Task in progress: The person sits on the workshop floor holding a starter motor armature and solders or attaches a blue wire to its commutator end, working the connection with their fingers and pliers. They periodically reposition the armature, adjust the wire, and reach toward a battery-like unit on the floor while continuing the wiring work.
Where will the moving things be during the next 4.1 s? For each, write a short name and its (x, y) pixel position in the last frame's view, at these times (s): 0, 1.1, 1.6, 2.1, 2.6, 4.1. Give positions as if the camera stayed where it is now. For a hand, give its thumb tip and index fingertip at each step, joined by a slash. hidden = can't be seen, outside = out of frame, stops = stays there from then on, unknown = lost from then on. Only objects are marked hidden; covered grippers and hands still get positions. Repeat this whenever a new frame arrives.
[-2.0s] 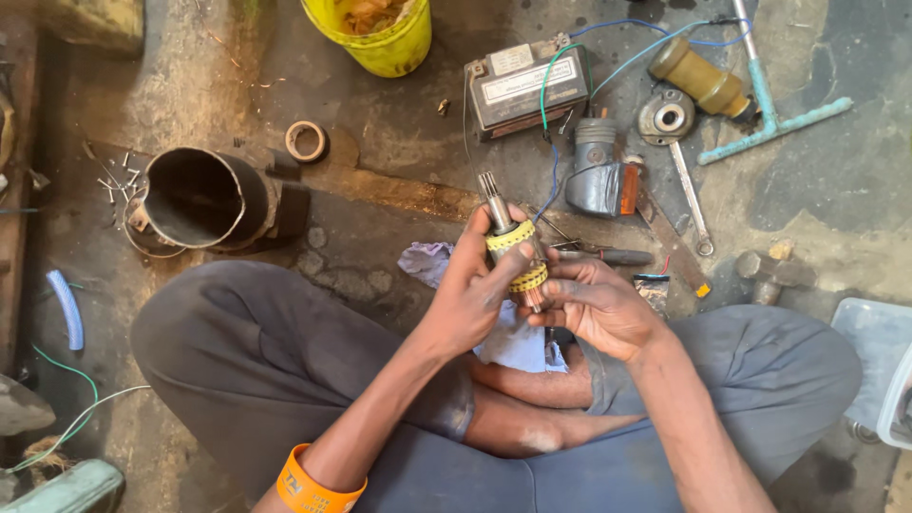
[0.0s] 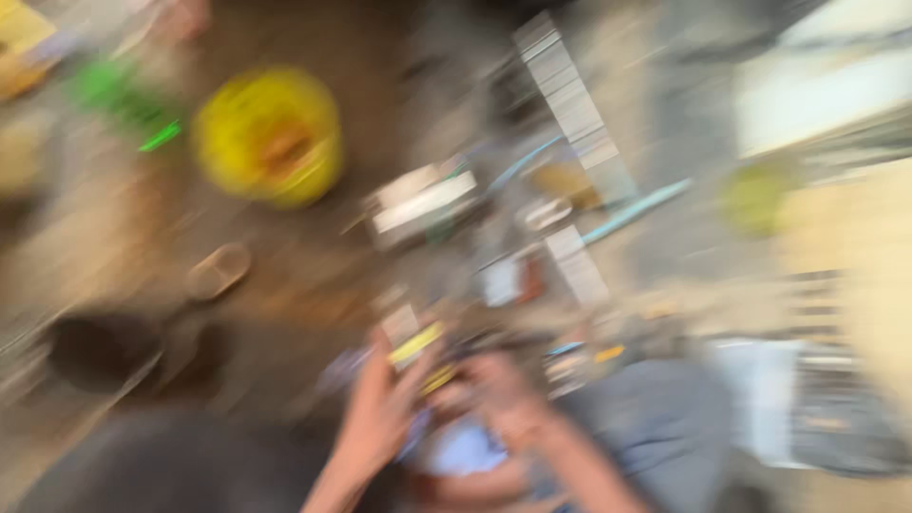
starter motor armature with yellow bands: (420, 356) (404, 323) (392, 314) (377, 330) (402, 343) (350, 290)
left hand: (435, 356)/(432, 323) (408, 295)/(380, 286) (410, 280)/(381, 276) (403, 269)/(374, 259) (418, 306)/(421, 294) (380, 284)/(304, 241)

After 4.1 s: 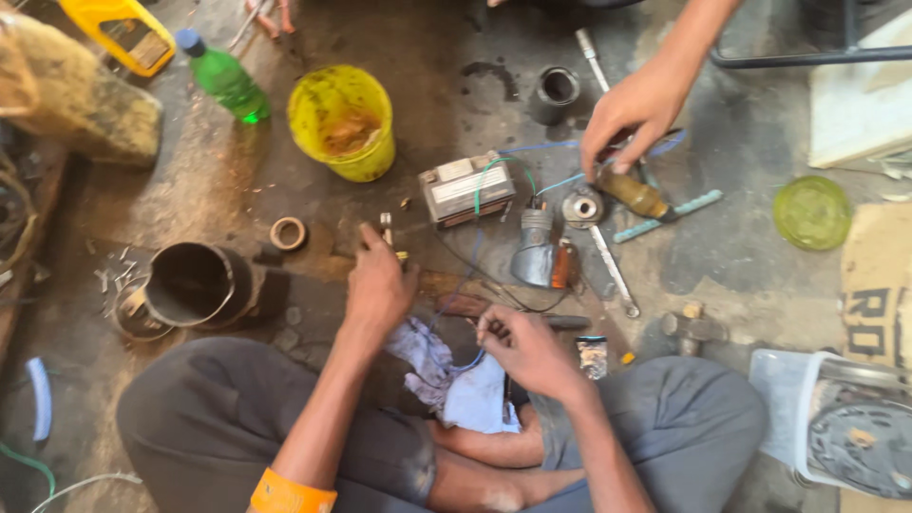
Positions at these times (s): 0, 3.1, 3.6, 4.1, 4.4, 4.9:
blue wire: (476, 264) (469, 267) (461, 271) (473, 266) (482, 277) (478, 290)
thin black wire: (492, 285) (492, 285) (492, 285) (492, 285) (492, 285) (474, 278)
right hand: (482, 341)/(483, 336) (463, 312)/(467, 307) (467, 314)/(467, 316) (464, 332)/(461, 329) (466, 345)/(460, 344) (532, 316)/(535, 308)

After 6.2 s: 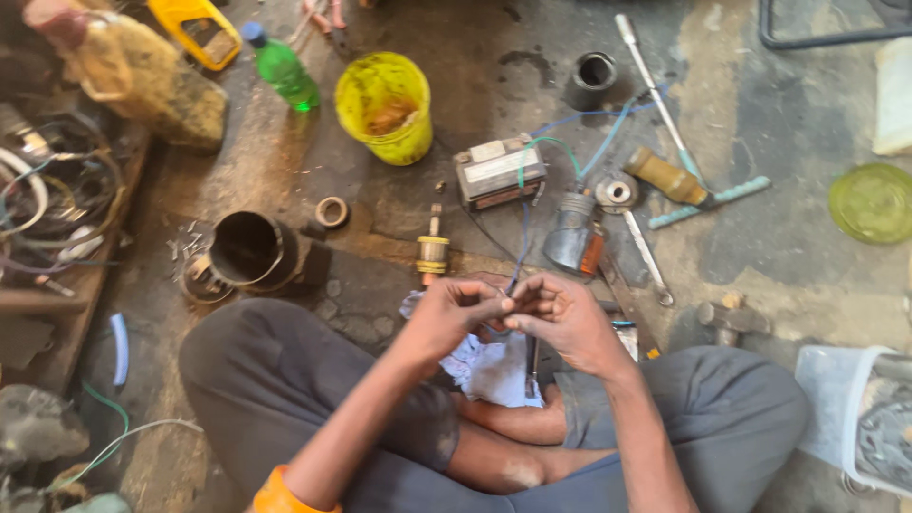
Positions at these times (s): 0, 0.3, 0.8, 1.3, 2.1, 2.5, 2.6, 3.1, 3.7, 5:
starter motor armature with yellow bands: (433, 254) (435, 251) (441, 248) (449, 259) stops
blue wire: (519, 264) (525, 268) (527, 265) (514, 240) (528, 223) (522, 215) (564, 195) (519, 229) hidden (546, 294)
thin black wire: (496, 245) (505, 247) (501, 249) (508, 263) (467, 226) (465, 220) (472, 222) (501, 228) (497, 222) (518, 238)
left hand: (504, 301)/(506, 309) (456, 254)/(417, 215) (471, 258)/(444, 226) (432, 272)/(433, 264) (518, 246)/(527, 261) (528, 240)/(506, 226) (519, 240)/(484, 213) (521, 281)/(501, 265) (516, 291)/(499, 268) (530, 307)/(517, 274)
right hand: (517, 319)/(512, 301) (511, 318)/(510, 305) (489, 327)/(490, 323) (565, 276)/(562, 268) (519, 285)/(520, 260) (554, 225)/(553, 210) (543, 189)/(543, 181) (489, 155)/(490, 149) (483, 164)/(487, 155) (531, 299)/(539, 294)

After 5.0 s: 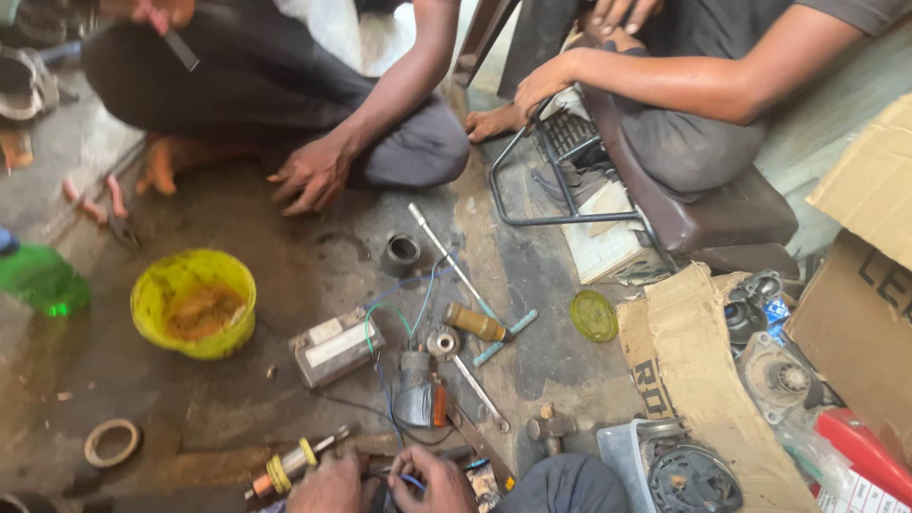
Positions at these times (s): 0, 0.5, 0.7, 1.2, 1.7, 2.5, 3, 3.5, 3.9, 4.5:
blue wire: (399, 463) (403, 458) (405, 456) (405, 461) (402, 474) (392, 429) outside (426, 501) (427, 502) (383, 427)
thin black wire: (356, 409) (349, 410) (346, 410) (354, 413) (354, 413) (362, 419) (341, 403) (344, 432) (345, 434) hidden
indicator lamp with orange lens: (419, 398) (419, 398) (419, 398) (419, 398) (419, 398) (419, 398) (405, 384) stops
left hand: (381, 482)/(359, 448) (379, 471)/(368, 471) (349, 462)/(336, 451) (297, 464)/(287, 424) (325, 451)/(283, 426) (457, 441)/(456, 428) (432, 440)/(429, 415) (399, 472)/(396, 455) (406, 481)/(408, 462) (410, 464)/(410, 442)
right hand: (385, 475)/(392, 466) (387, 482)/(388, 472) (394, 479)/(392, 473) (399, 474)/(398, 469) (429, 443)/(419, 439) outside (442, 493)/(435, 483) (424, 466)/(420, 456) (421, 469)/(418, 460) (406, 461)/(408, 452)

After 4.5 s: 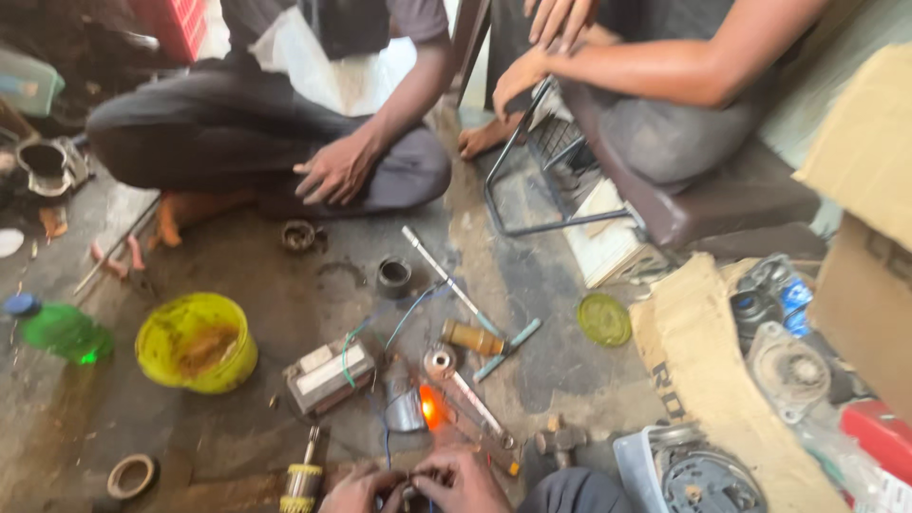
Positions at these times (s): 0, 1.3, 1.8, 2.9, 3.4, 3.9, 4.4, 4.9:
starter motor armature with yellow bands: (302, 486) (306, 476) (304, 488) (306, 476) (315, 476) (320, 468) (337, 475) (337, 477)
blue wire: (388, 449) outside (426, 512) hidden outside outside outside outside
left hand: (416, 484)/(416, 462) (323, 476)/(288, 450) (332, 479)/(293, 480) (322, 463)/(322, 452) (324, 473)/(313, 448) (352, 495)/(314, 436) (366, 508)/(323, 443) (367, 501)/(327, 445)
right hand: (412, 482)/(414, 472) (464, 460)/(461, 444) (445, 462)/(448, 435) (459, 491)/(447, 481) (416, 483)/(403, 472) (404, 511)/(400, 496) outside/(384, 503) outside/(379, 510)

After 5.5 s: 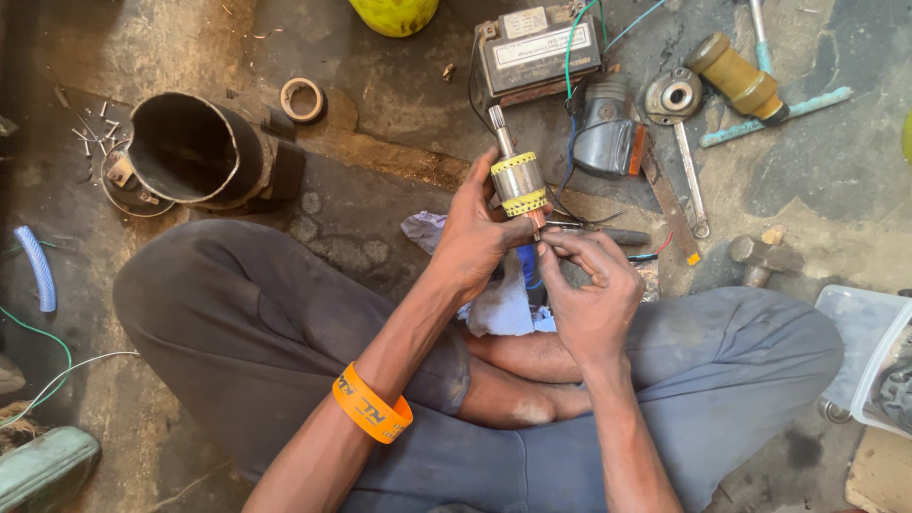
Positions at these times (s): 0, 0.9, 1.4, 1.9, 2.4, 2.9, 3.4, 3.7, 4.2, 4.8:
starter motor armature with yellow bands: (519, 182) (518, 184) (513, 181) (501, 162) (495, 164) (501, 168) (497, 167) (508, 169) (547, 197) (542, 194)
blue wire: (536, 278) (533, 280) (538, 267) (539, 250) (535, 250) (540, 252) (540, 250) (544, 253) (553, 285) (555, 284)
thin black wire: (564, 211) (564, 211) (564, 211) (558, 192) (574, 165) (587, 162) (574, 159) (565, 144) (471, 123) (579, 184)
left hand: (541, 219)/(502, 147) (543, 221)/(505, 146) (540, 219)/(509, 147) (527, 201)/(495, 122) (517, 203)/(490, 128) (524, 208)/(495, 133) (524, 200)/(491, 134) (535, 207)/(508, 134) (566, 239)/(553, 158) (565, 234)/(553, 157)
right hand: (546, 250)/(549, 232) (543, 252)/(547, 231) (591, 244)/(594, 225) (581, 224)/(588, 208) (596, 216)/(595, 198) (602, 231)/(598, 196) (613, 227)/(596, 207) (615, 239)/(596, 198) (588, 218)/(584, 194) (614, 224)/(599, 205)

